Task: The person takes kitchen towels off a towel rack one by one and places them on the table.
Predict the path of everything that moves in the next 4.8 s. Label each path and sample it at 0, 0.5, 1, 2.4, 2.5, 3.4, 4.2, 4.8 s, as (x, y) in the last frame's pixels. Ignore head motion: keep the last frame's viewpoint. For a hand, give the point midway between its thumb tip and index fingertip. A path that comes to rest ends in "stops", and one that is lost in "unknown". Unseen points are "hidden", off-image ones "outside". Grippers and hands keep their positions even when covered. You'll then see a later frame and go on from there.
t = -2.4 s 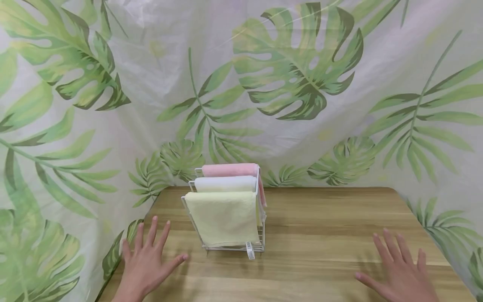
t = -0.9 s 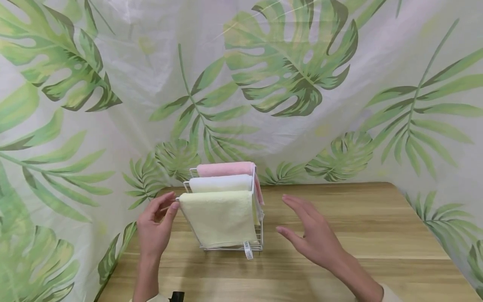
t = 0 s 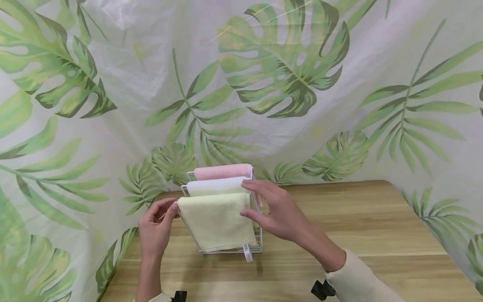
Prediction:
pale yellow towel: (217, 221) (217, 221) (217, 221) (214, 206) (214, 205) (228, 179) (276, 174) (306, 185)
right hand: (233, 198) (213, 197) (205, 201) (204, 180) (204, 178) (221, 146) (272, 141) (302, 154)

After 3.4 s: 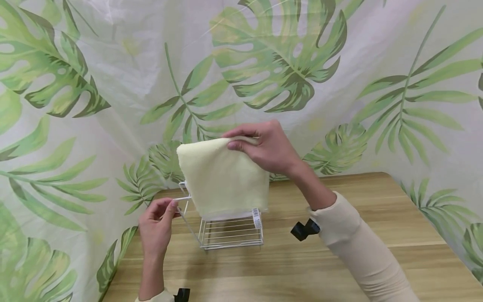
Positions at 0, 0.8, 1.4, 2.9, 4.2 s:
pale yellow towel: (226, 176) (274, 170) (303, 180) (297, 251) (294, 242)
right hand: (217, 143) (269, 137) (300, 149) (287, 225) (283, 210)

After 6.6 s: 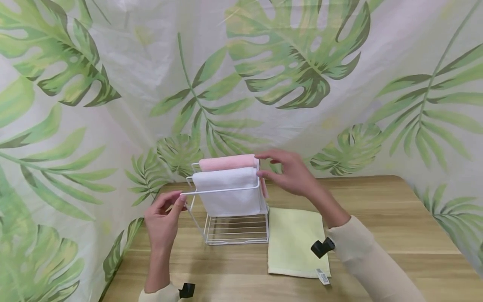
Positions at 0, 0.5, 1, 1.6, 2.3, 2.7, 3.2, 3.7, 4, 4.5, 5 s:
white towel: (228, 191) (228, 191) (228, 191) (228, 194) (227, 195) (226, 191) (222, 179) (220, 165) (220, 155) (234, 151) (265, 151)
right hand: (248, 166) (230, 166) (220, 172) (218, 177) (217, 176) (217, 171) (215, 158) (214, 141) (218, 130) (234, 121) (264, 120)

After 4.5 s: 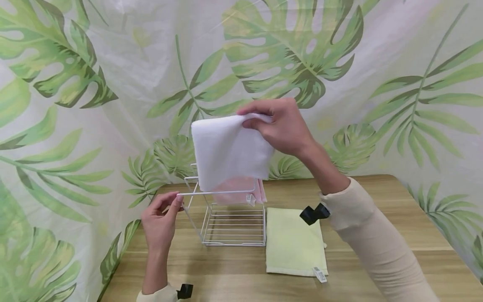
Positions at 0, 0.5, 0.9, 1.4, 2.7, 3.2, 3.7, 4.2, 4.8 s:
white towel: (232, 151) (261, 151) (287, 151) (321, 161) (355, 223) (359, 243) (364, 260) (352, 249) (347, 245)
right hand: (231, 122) (261, 120) (290, 121) (323, 129) (350, 194) (354, 214) (353, 229) (341, 218) (334, 213)

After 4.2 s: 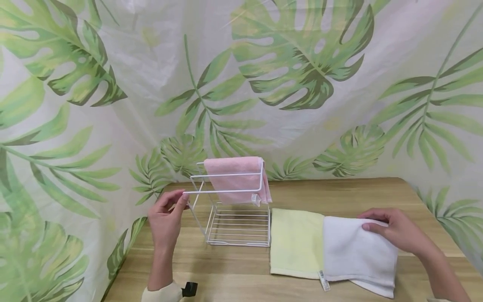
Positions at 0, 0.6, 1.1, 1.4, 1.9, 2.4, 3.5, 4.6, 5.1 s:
white towel: (360, 252) (355, 247) (356, 244) (356, 243) (356, 245) (365, 235) stops
right hand: (348, 221) (341, 215) (338, 215) (338, 217) (338, 219) (329, 203) (260, 160) (223, 159) (225, 166)

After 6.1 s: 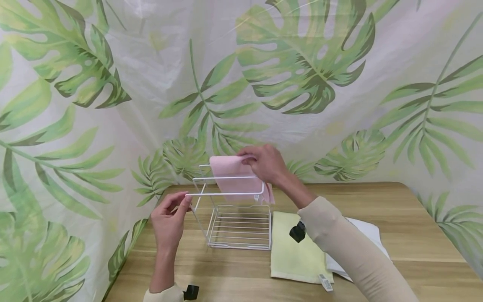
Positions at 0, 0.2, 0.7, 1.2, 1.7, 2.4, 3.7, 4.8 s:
pink towel: (241, 179) (240, 174) (240, 167) (245, 155) (253, 146) (292, 145) (369, 179) (419, 228)
right hand: (231, 159) (232, 154) (236, 146) (243, 132) (255, 121) (292, 118) (369, 152) (412, 199)

